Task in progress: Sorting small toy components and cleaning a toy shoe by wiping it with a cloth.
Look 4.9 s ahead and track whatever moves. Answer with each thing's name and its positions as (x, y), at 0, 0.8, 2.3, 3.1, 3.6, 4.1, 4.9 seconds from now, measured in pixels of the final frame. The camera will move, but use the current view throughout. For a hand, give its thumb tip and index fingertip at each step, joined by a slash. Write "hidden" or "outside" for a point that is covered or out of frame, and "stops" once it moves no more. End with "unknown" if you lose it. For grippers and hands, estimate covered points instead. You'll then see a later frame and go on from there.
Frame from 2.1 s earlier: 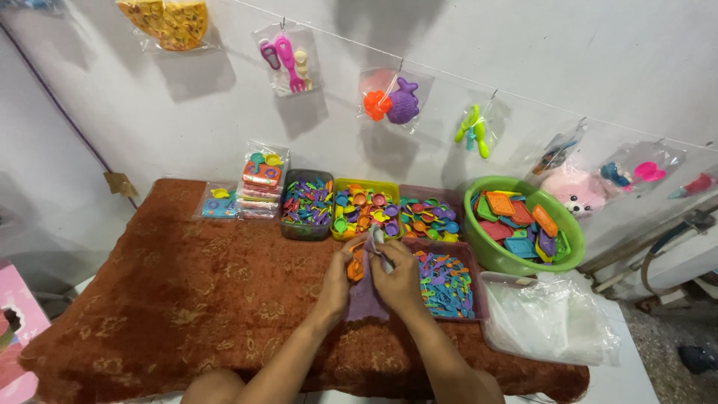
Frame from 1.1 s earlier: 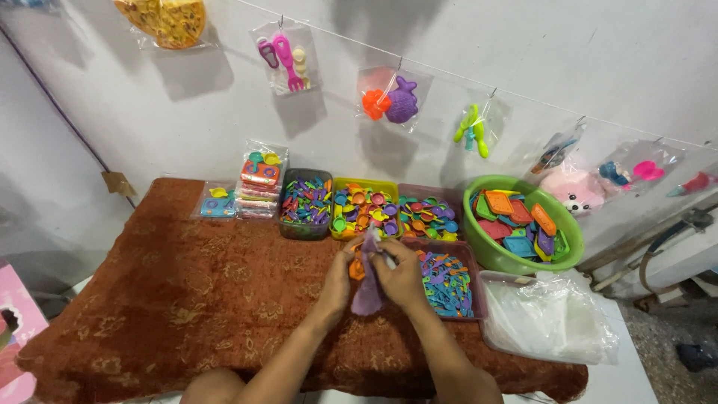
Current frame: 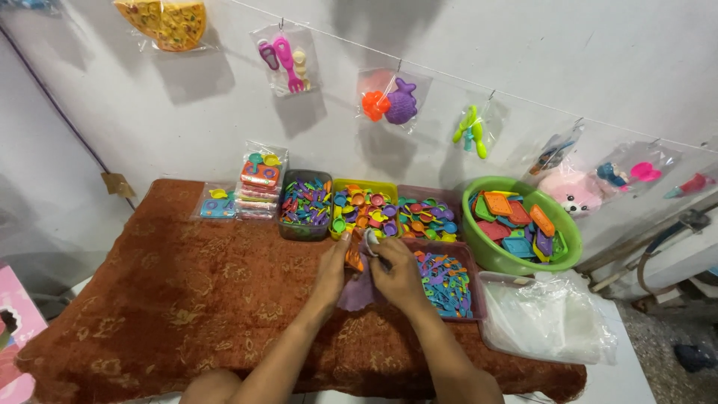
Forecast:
purple and grey cloth: (362, 276) (356, 278) (355, 281) (353, 279) (354, 281) (354, 289) (363, 290)
left hand: (346, 231)/(361, 249) (341, 227)/(351, 257) (332, 234)/(333, 232) (331, 232)/(332, 228) (333, 236)/(353, 228) (340, 237)/(356, 229) (355, 252)/(355, 223)
right hand: (370, 258)/(367, 254) (367, 269)/(358, 263) (361, 265)/(358, 263) (361, 266)/(357, 261) (357, 274)/(354, 267) (357, 278)/(353, 268) (352, 263)/(357, 261)

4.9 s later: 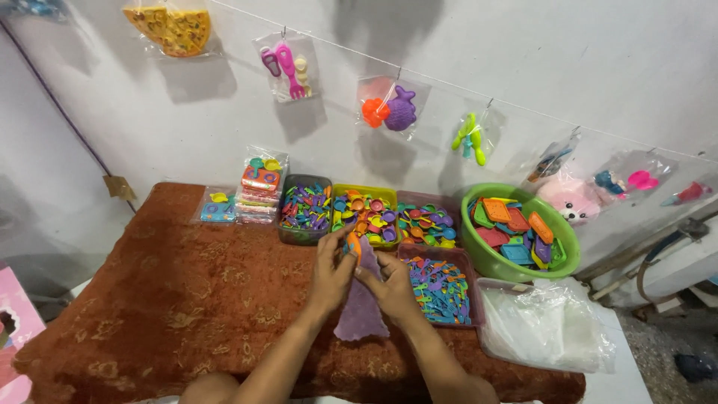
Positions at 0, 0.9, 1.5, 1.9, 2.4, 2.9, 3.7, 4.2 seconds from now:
small orange plastic toy tray: (355, 246) (349, 254) (354, 253) (355, 253) (358, 253) (354, 255) (351, 266) (349, 274)
purple and grey cloth: (362, 294) (372, 266) (370, 261) (372, 256) (368, 264) (365, 251) (360, 249) (357, 250)
left hand: (355, 257)/(355, 228) (361, 260)/(345, 257) (357, 267)/(350, 259) (353, 266)/(349, 257) (351, 269)/(368, 242) (351, 270)/(364, 250) (351, 273)/(362, 255) (351, 260)/(373, 256)
right hand: (352, 267)/(356, 265) (367, 251)/(376, 253) (365, 254)/(369, 254) (369, 251)/(378, 259) (368, 252)/(371, 251) (359, 260)/(360, 254) (354, 262)/(356, 256) (357, 263)/(353, 254)

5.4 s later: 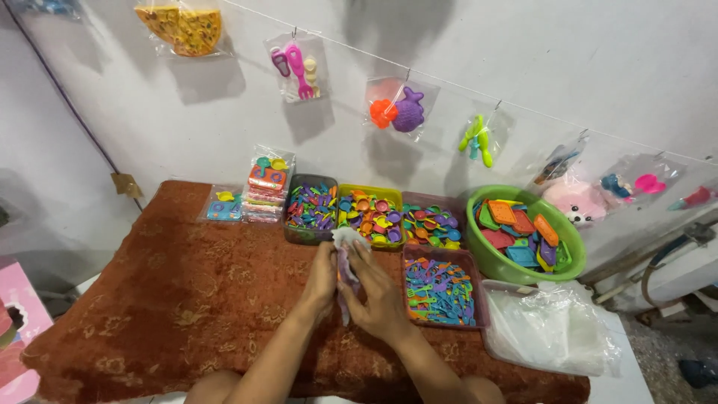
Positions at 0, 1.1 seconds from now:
small orange plastic toy tray: (337, 260) (330, 248)
left hand: (333, 247)/(348, 250) (319, 247)/(331, 240)

